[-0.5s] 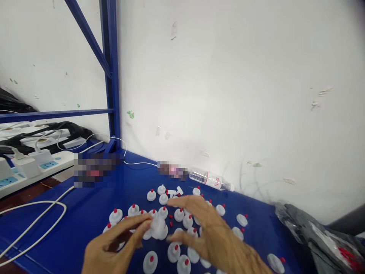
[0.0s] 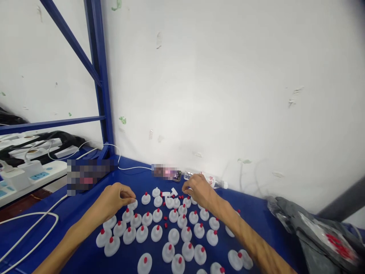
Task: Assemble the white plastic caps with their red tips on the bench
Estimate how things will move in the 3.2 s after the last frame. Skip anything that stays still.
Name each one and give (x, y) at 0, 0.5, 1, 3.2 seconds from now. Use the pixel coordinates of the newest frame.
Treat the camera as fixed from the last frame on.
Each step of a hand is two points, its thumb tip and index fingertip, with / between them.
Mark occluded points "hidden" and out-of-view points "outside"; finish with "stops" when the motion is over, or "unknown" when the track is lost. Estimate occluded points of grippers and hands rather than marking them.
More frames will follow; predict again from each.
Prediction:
white plastic cap: (174, 192) (175, 191) (155, 215) (155, 203)
left hand: (138, 197)/(135, 199) (136, 198)/(135, 190) (158, 227)/(157, 211) (151, 242)/(151, 215)
right hand: (186, 190)/(184, 193) (177, 196)/(174, 188) (162, 215)/(159, 200) (168, 204)/(164, 208)

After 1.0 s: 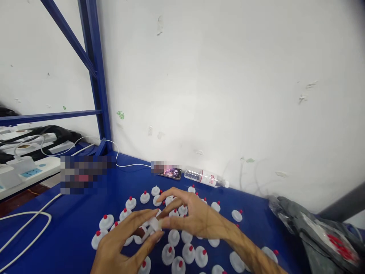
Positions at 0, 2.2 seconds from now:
white plastic cap: (155, 224) (154, 211)
left hand: (157, 231)/(156, 214) (150, 247)/(150, 217)
right hand: (162, 218)/(159, 202) (169, 207)/(163, 210)

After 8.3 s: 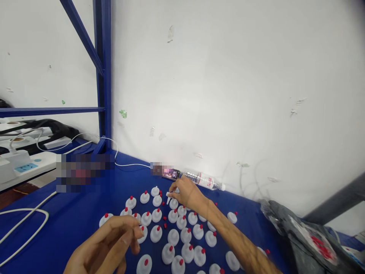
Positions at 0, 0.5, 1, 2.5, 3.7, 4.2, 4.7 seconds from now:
white plastic cap: (171, 195) (157, 216) (145, 217) (150, 236) hidden hidden hidden
small red tip: hidden hidden hidden hidden (164, 201) (152, 220) (133, 217)
right hand: (168, 194)/(170, 193) (158, 219)/(159, 217) (177, 193)/(174, 193) (151, 234)/(150, 232) (165, 202)/(164, 203) (162, 213)/(154, 227) (167, 216)/(167, 218)

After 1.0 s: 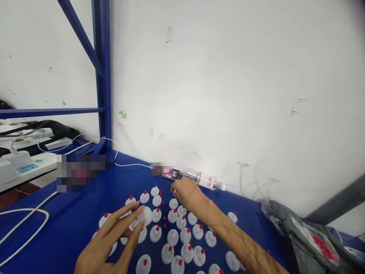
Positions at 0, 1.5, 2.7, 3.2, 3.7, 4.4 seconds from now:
white plastic cap: (144, 217) (149, 236) hidden hidden hidden hidden
small red tip: hidden hidden (164, 201) (150, 220) (132, 217) (139, 215)
left hand: (138, 228)/(141, 209) (154, 239)/(154, 213) (144, 230)/(148, 215) (142, 238)/(151, 225) (127, 222)/(128, 214) (135, 226)/(135, 218)
right hand: (177, 193)/(174, 193) (150, 234)/(149, 232) (164, 201)/(164, 202) (160, 213)/(152, 227) (167, 216)/(167, 218) (179, 216)/(175, 220)

